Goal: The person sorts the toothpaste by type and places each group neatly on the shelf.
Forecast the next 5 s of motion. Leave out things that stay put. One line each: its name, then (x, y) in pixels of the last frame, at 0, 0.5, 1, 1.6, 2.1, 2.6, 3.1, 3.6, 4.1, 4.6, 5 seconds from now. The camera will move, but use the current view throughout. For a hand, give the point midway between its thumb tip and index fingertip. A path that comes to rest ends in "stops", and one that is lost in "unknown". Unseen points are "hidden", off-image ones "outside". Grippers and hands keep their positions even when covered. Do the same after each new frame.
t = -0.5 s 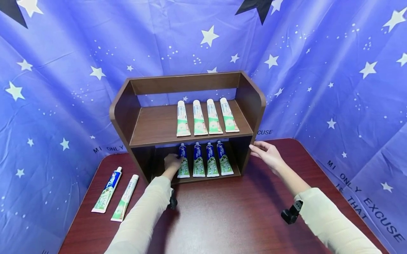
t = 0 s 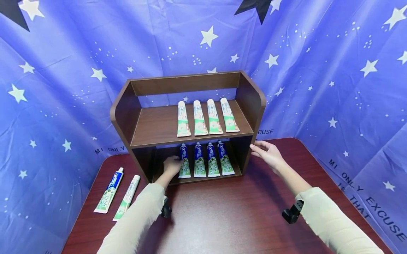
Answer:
left hand: (184, 160) (183, 169) (178, 181) (168, 192) (152, 194) (139, 191) (132, 191) (131, 193) (132, 195) (135, 196) (134, 198)

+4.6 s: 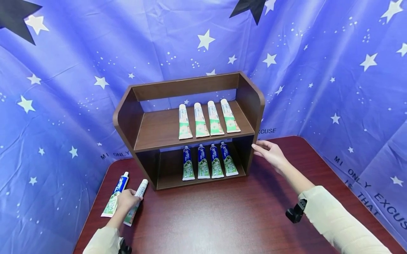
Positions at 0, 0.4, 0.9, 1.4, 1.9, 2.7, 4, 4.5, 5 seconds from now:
white and green toothpaste tube: (136, 202) (136, 204) (139, 208) (143, 211) (147, 209) (147, 198) (160, 169) (164, 150) (164, 135)
left hand: (141, 199) (139, 201) (144, 205) (148, 208) (153, 206) (153, 192) (165, 162) (170, 143) (168, 129)

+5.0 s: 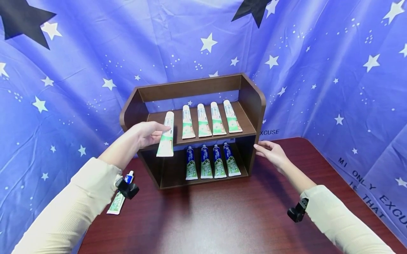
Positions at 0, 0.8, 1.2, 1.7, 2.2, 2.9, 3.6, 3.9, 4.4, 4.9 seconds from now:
white and green toothpaste tube: (167, 134) (170, 120) (170, 123) stops
left hand: (172, 129) (174, 116) (176, 119) (172, 119) (166, 118) (168, 121) (164, 131) (161, 140) (153, 169) (131, 181)

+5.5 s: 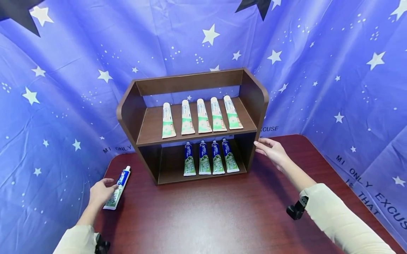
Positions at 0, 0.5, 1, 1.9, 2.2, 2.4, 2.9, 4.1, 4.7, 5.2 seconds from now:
blue and green toothpaste tube: (118, 188) (118, 188) hidden hidden (118, 180) (118, 180) (115, 183) (119, 188) (126, 205) (142, 216)

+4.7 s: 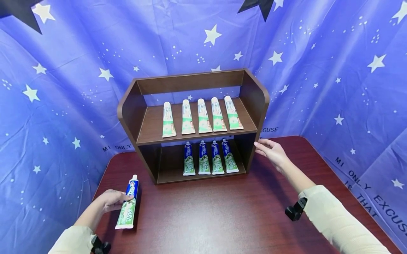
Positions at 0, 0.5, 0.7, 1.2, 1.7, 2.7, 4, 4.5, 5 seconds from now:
blue and green toothpaste tube: (129, 203) (141, 212) (148, 214) (158, 210) (164, 202) (172, 179) (175, 163) stops
left hand: (133, 200) (148, 209) (153, 210) (164, 208) (170, 199) (178, 178) (177, 161) (179, 156) (174, 160)

